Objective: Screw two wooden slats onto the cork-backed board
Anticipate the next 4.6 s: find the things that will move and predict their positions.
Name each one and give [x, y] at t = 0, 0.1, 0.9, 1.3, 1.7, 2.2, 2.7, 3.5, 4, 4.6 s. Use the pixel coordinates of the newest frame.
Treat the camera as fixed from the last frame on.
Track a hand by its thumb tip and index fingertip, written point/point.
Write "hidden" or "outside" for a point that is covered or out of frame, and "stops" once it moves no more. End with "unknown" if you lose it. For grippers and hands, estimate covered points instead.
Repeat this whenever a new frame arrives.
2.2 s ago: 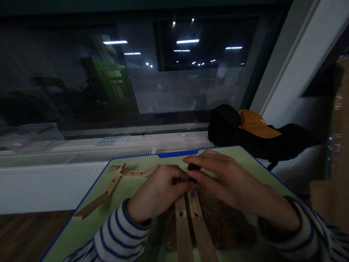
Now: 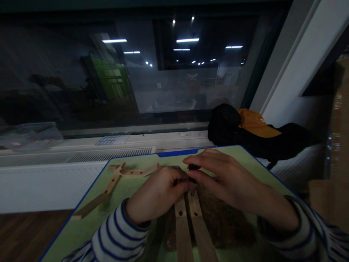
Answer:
left hand: [193, 183]/[194, 192] [193, 183]/[193, 191] [192, 181]/[192, 189] [193, 184]/[191, 186] [192, 183]/[192, 188] [192, 183]/[191, 191] [194, 182]/[191, 191] [192, 184]/[190, 189] [178, 170]/[183, 167] [169, 163]/[182, 171]

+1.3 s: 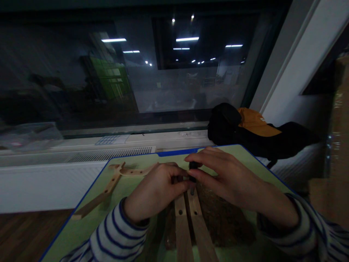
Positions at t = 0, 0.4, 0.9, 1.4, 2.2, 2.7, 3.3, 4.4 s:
left hand: [193, 183]/[191, 185] [192, 182]/[192, 188] [192, 182]/[191, 190] [194, 181]/[190, 190] [192, 183]/[189, 189] [178, 169]/[182, 167] [169, 163]/[181, 170] [175, 169]/[185, 176]

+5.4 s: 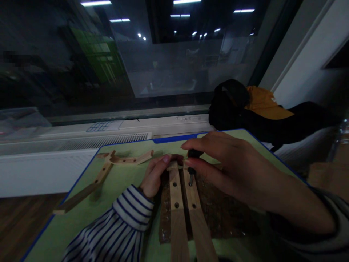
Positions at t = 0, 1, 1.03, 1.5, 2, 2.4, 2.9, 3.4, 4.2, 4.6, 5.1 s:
stubby black screwdriver: [193, 165] [191, 173] [190, 172] [192, 164] [191, 164] [192, 162] [192, 165] stops
left hand: [168, 155]/[182, 159] [187, 175]/[197, 165] [188, 177]/[197, 166] [195, 178]/[194, 169] [198, 180]/[197, 171] [198, 178]/[195, 174] [194, 180]/[195, 172] [184, 173]/[194, 174] [186, 167]/[189, 172] stops
right hand: [190, 165]/[181, 150] [192, 163]/[174, 155] [191, 164]/[174, 157] [196, 162]/[187, 160] [193, 163]/[180, 154] [196, 161]/[179, 152] [198, 161]/[182, 157] [197, 160]/[180, 157] [196, 161]/[188, 162] [197, 160]/[181, 156] [197, 161]/[182, 158]

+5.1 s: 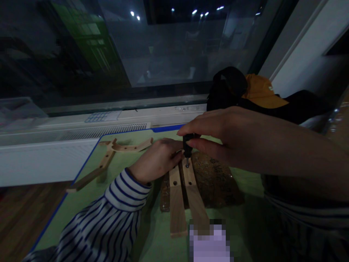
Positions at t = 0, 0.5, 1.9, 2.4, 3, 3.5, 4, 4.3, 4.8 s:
left hand: [183, 152]/[186, 155] [182, 154]/[187, 154] [192, 159]/[186, 154] [191, 159]/[187, 155] [192, 157]/[184, 155] stops
right hand: [193, 143]/[179, 141] [193, 142]/[180, 141] [194, 144]/[188, 144] [193, 145]/[182, 142] [194, 141]/[179, 134] [192, 143]/[184, 141] [192, 143]/[186, 143] [192, 143]/[185, 142] [190, 143]/[178, 136]

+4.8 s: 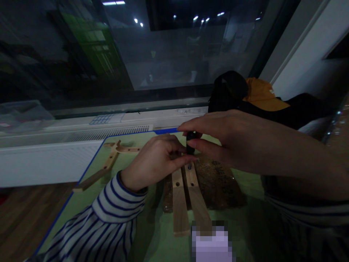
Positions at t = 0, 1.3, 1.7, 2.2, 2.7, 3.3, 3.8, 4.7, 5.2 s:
right hand: [193, 144]/[181, 137] [192, 142]/[184, 141] [196, 143]/[181, 143] [195, 144]/[183, 143] [194, 144]/[184, 142] [193, 143]/[184, 144] [192, 145]/[183, 143] [192, 146]/[183, 148] [191, 147]/[185, 146]

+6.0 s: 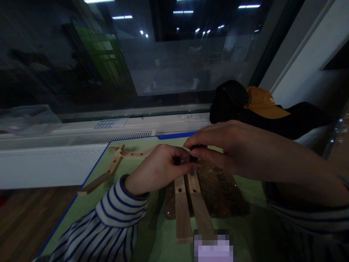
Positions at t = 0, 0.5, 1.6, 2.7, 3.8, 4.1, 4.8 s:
right hand: [195, 155]/[186, 154] [194, 154]/[187, 152] [194, 153]/[190, 152] [193, 152]/[193, 151] [194, 156]/[187, 151] [194, 154]/[190, 151] [196, 153]/[187, 154]

